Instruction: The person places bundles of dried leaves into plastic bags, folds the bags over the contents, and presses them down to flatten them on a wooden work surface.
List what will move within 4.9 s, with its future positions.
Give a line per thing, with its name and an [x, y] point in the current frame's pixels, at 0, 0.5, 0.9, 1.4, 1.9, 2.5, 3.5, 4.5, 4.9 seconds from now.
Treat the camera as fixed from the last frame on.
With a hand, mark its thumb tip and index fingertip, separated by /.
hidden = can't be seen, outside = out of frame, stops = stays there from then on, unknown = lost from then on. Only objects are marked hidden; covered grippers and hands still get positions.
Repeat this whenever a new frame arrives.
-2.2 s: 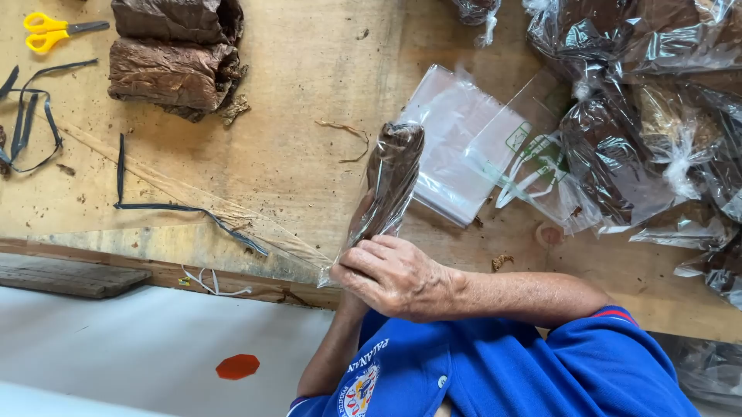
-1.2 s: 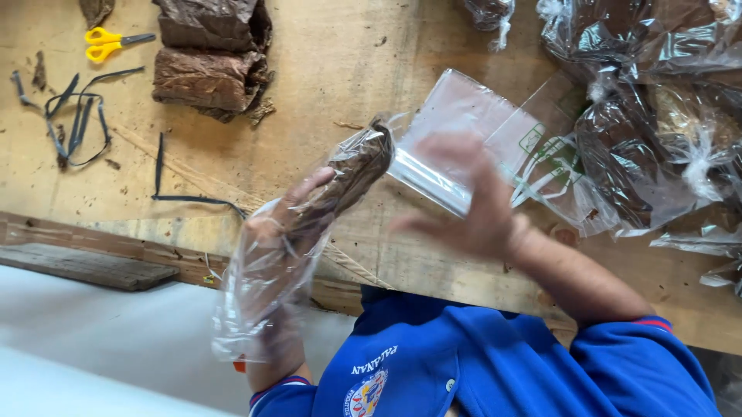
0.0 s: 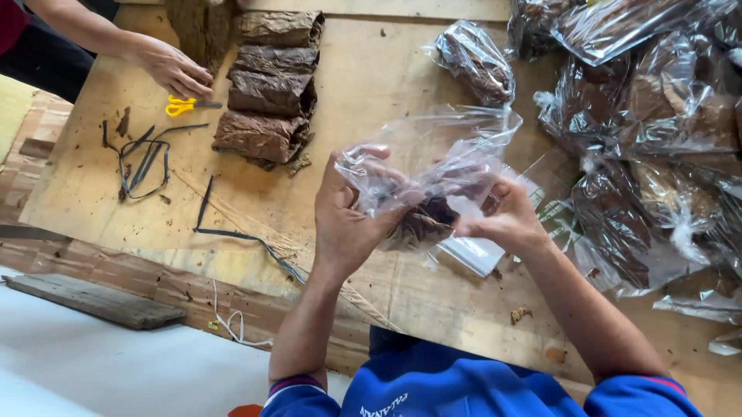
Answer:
dark brown dried leaf bundle: [420, 220] [415, 226] [408, 230] [433, 229] [413, 253] [426, 215] [421, 251] [452, 264] [439, 271]
clear plastic bag: [423, 185] [405, 187] [419, 185] [423, 214] [420, 237] [430, 212] [438, 238] [454, 253] [442, 263]
left hand: [418, 196]/[378, 159] [406, 237]/[389, 206] [397, 214]/[385, 198] [425, 231]/[407, 213] [425, 222]/[423, 198] [464, 221]/[441, 170] [503, 155]/[497, 148] [436, 191]/[432, 199] [444, 184]/[440, 191]
right hand: [459, 232]/[458, 155] [450, 200]/[463, 186] [430, 200]/[442, 189] [440, 264]/[441, 218] [434, 194]/[433, 192] [457, 171]/[449, 172] [420, 226]/[412, 217] [444, 259]/[440, 242] [429, 254]/[417, 260]

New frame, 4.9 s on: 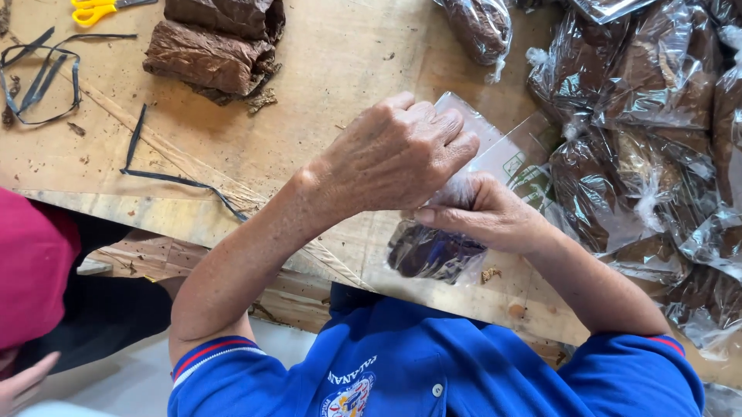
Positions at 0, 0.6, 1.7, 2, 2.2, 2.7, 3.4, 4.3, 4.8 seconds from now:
dark brown dried leaf bundle: [435, 243] [453, 235] [476, 146] [461, 118] [435, 139] [407, 160] [425, 185] [447, 188] hidden
clear plastic bag: [438, 234] [448, 226] [479, 144] [464, 113] [441, 131] [413, 149] [422, 179] [438, 182] hidden
left hand: [451, 146]/[446, 153] [392, 200]/[382, 198] [462, 116]/[471, 106] [474, 138]/[465, 119] [457, 145]/[450, 131] [407, 151]/[409, 147] [398, 164]/[393, 159] [392, 174]/[368, 138] [372, 193]/[367, 168]
right hand: [424, 224]/[407, 229] [443, 210]/[444, 212] [489, 135]/[497, 118] [472, 113]/[468, 97] [452, 127]/[447, 113] [419, 151]/[419, 145] [425, 201]/[429, 111] [465, 202]/[460, 181] unknown

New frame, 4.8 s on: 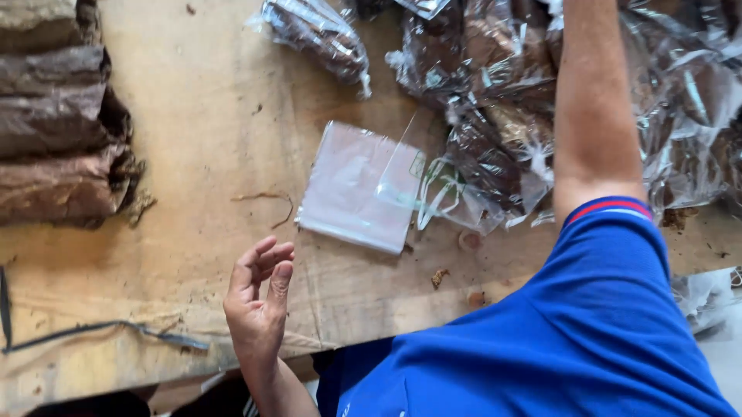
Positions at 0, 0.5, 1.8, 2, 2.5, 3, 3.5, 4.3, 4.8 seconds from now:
clear plastic bag: hidden hidden [334, 206] [338, 204] [336, 254] [186, 386] [290, 292] [309, 239] [307, 240]
reddish-brown dried leaf bundle: [60, 189] [60, 189] [60, 189] [60, 189] [60, 189] [60, 189] [60, 189] [45, 181] [145, 238]
left hand: [286, 265]/[270, 241] [292, 263]/[287, 247] [318, 232]/[314, 226] [310, 228]/[309, 215] [295, 283]/[293, 277] outside [295, 226]/[289, 220] [145, 179]/[92, 155] [228, 230]/[189, 201]

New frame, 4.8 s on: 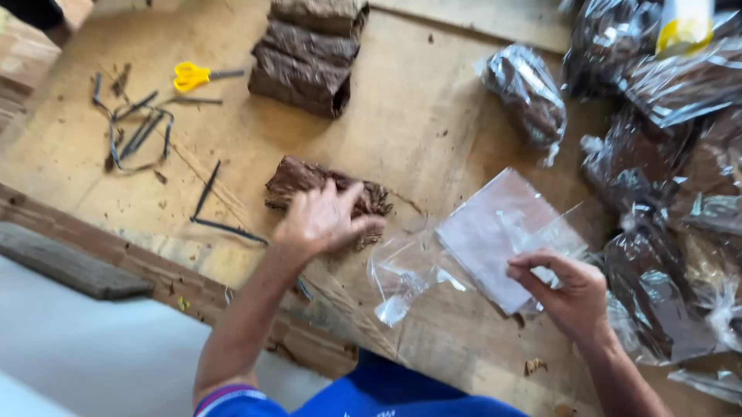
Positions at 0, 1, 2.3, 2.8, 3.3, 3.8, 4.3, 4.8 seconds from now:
clear plastic bag: [446, 264] [483, 274] [731, 281] [653, 257] [507, 267] [502, 265] [532, 253] [570, 234]
reddish-brown dried leaf bundle: [327, 195] [332, 241] stops
grey-brown dried leaf bundle: [310, 46] [358, 132] [345, 132] stops
left hand: [387, 221]/[362, 182] [378, 108]/[351, 102] [536, 210]/[534, 200] [471, 223]/[479, 219] [412, 227]/[413, 235] [411, 201]/[408, 197] [477, 155]/[466, 175] [553, 106]/[526, 102]
right hand: [511, 273]/[516, 267] [537, 285]/[543, 276] outside outside [600, 326]/[601, 329] [616, 311]/[610, 308] [641, 310]/[623, 312] [605, 318]/[618, 329]

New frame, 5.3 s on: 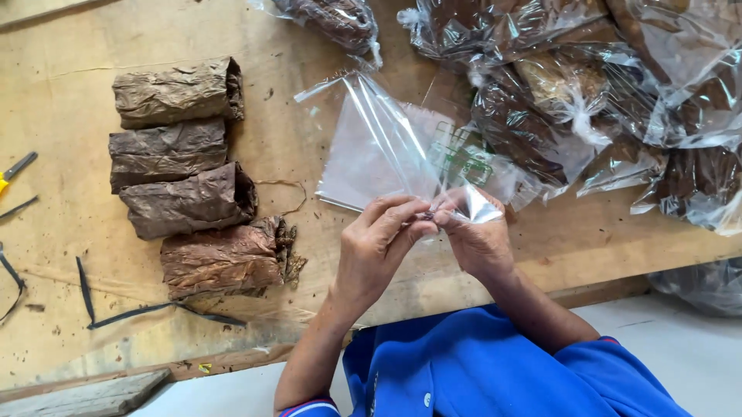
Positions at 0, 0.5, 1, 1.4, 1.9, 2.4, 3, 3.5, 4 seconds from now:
clear plastic bag: [394, 145] [382, 163] [381, 165] [380, 167] [374, 157] [375, 170] [398, 176] [420, 182] [395, 195]
left hand: [431, 222]/[428, 202] [408, 226]/[406, 225] [392, 229]/[388, 239] [390, 240]/[381, 233] [388, 224]/[380, 227] [351, 211]/[346, 216] [374, 225]/[362, 214] [387, 222]/[394, 221] [359, 204]/[375, 202]
right hand: [427, 216]/[442, 205] [414, 233]/[423, 219] [402, 231]/[408, 220] [396, 230]/[404, 219] [395, 233]/[398, 221] [400, 234]/[410, 228] [451, 215]/[456, 214] [421, 227]/[447, 210] [427, 211]/[454, 188]

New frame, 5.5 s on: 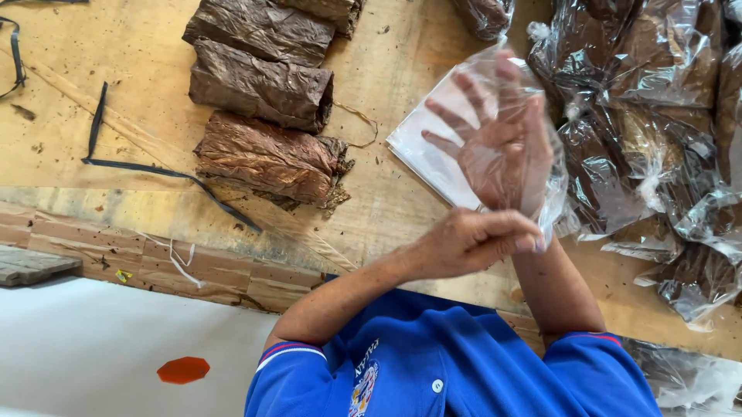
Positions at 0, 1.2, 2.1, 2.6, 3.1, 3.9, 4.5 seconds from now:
clear plastic bag: [499, 145] [581, 75] [519, 86] [555, 70] stops
tan dried leaf bundle: [325, 10] [325, 10] [325, 10] outside outside [423, 182] [424, 185]
left hand: [524, 244]/[541, 237] [571, 130]/[577, 104] [490, 130]/[487, 121] outside outside [414, 193]/[430, 136] [434, 183]/[447, 136]
right hand: [534, 104]/[497, 60] [497, 108]/[498, 63] [512, 172]/[510, 162] [513, 174]/[514, 154] [515, 180]/[525, 158] [483, 152]/[480, 99] [491, 169]/[451, 142]

